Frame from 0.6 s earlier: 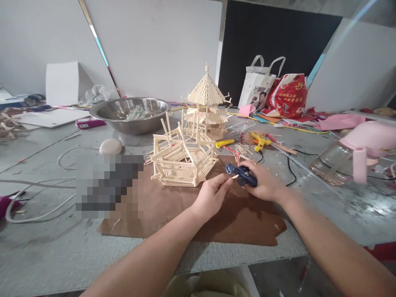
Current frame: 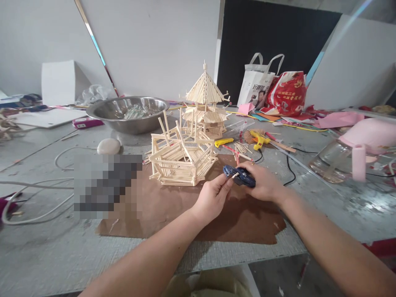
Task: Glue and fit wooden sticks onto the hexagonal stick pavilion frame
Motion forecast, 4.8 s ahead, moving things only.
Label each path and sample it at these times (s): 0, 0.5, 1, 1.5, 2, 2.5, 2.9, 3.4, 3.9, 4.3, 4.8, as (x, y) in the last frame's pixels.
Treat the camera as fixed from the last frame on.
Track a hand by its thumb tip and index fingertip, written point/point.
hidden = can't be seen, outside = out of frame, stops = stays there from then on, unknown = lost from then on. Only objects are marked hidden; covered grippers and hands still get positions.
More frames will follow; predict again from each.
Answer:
blue hand cutter: (241, 176) (241, 176) (241, 176) (244, 165) (239, 169) (234, 177) (221, 178) stops
short wooden stick: (234, 177) (233, 177) (229, 177) (225, 173) (245, 187) (163, 155) (174, 147) (155, 135) (164, 141) (171, 144) (172, 144)
left hand: (231, 181)/(232, 193) (232, 181)/(233, 192) (231, 180)/(227, 194) (228, 175)/(227, 189) (245, 190)/(245, 190) (152, 159)/(161, 158) (165, 151)/(165, 151) (145, 133)/(150, 138) (154, 144)/(164, 149) (156, 148)/(159, 154) (155, 149)/(157, 154)
right hand: (242, 185)/(235, 171) (244, 185)/(236, 172) (243, 184)/(238, 176) (243, 175)/(243, 169) (238, 178)/(238, 164) (234, 179)/(232, 167) (179, 147)/(179, 151) (194, 144)/(193, 147) (189, 145)/(190, 145) (185, 149)/(182, 148) (184, 148)/(184, 149)

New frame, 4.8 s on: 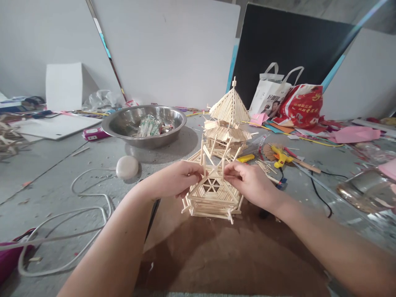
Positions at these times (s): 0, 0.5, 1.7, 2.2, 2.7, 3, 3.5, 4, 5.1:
short wooden stick: (213, 174) (211, 175) (212, 170) (213, 170) (212, 170) (212, 171) (213, 172) (213, 172) (211, 165)
left hand: (199, 182)/(202, 188) (201, 181)/(203, 188) (201, 178)/(202, 185) (200, 180)/(206, 188) (201, 180)/(205, 186) (202, 179)/(205, 187) (203, 180)/(204, 187) (203, 179)/(204, 189) (197, 160)/(197, 159)
right hand: (224, 177)/(223, 177) (229, 181)/(220, 172) (236, 182)/(221, 163) (226, 178)/(217, 171) (225, 177)/(217, 174) (239, 169)/(232, 165) (228, 179)/(221, 179) (226, 173)/(223, 172) (223, 170)/(225, 175)

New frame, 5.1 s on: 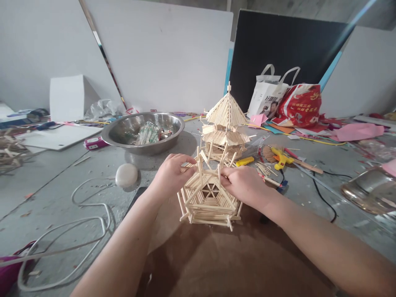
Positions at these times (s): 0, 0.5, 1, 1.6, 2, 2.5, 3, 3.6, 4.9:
left hand: (195, 167)/(195, 165) (198, 177)/(206, 180) (198, 178)/(208, 178) (199, 179)/(205, 182) (199, 179)/(207, 178) (201, 180)/(207, 182) (198, 177)/(206, 176) stops
right hand: (222, 176)/(223, 180) (216, 177)/(221, 183) (217, 181)/(218, 182) (218, 182)/(217, 182) (235, 190)/(228, 189) (257, 203)/(244, 203) (256, 202)/(245, 208) (256, 204)/(247, 210) (256, 203)/(244, 207)

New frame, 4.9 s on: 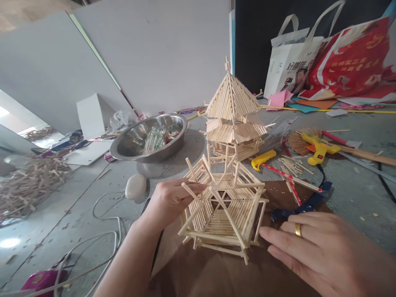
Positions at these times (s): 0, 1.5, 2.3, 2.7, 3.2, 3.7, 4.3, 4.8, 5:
short wooden stick: (212, 187) (212, 187) (205, 185) (202, 184) (205, 186) stops
left hand: (197, 192)/(207, 191) (196, 193)/(208, 192) (193, 189)/(200, 190) (190, 192)/(199, 193) (193, 194)/(200, 198) stops

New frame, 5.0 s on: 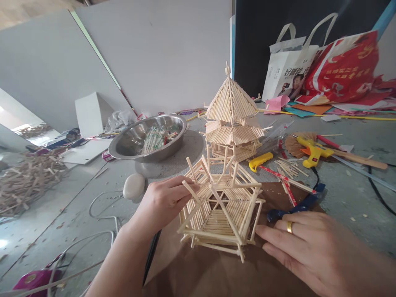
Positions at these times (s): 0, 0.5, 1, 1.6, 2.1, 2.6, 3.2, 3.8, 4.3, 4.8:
short wooden stick: (204, 186) (203, 186) (204, 186) (204, 186) (203, 185) (203, 185) (191, 188) (195, 187) (205, 187) (220, 195)
left hand: (191, 192)/(197, 198) (193, 192)/(197, 198) (193, 192)/(198, 198) (192, 191)/(196, 196) (192, 191)/(195, 196) (192, 190)/(195, 196) (179, 186)/(185, 191) (188, 191)/(195, 194) (191, 191)/(198, 195) unknown
right hand: (275, 242)/(261, 241) (274, 241)/(262, 242) (274, 241)/(261, 240) (276, 242)/(262, 242) (274, 243)/(261, 241) (275, 245)/(262, 246) (281, 247)/(261, 236) (290, 234)/(270, 223) (289, 229)/(269, 221) (276, 241)/(260, 238)

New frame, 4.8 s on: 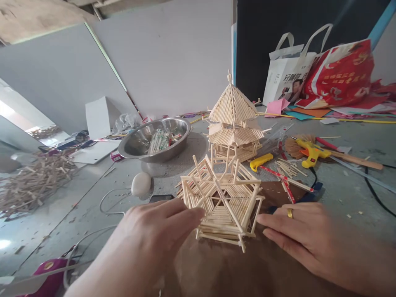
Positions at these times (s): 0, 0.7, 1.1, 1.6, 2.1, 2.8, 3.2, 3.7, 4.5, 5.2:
short wooden stick: (223, 189) (246, 200) (241, 183) (241, 176) (240, 168) (240, 178) (238, 181) (237, 183) (235, 171) (260, 168)
right hand: (272, 227)/(259, 227) (249, 200)/(250, 201) (241, 180)/(246, 172) (240, 178)/(241, 169) (242, 164)/(243, 158) (243, 173)/(240, 174) (242, 181)/(239, 180) (241, 183)/(238, 180) (236, 174)/(235, 173) (260, 177)/(264, 168)

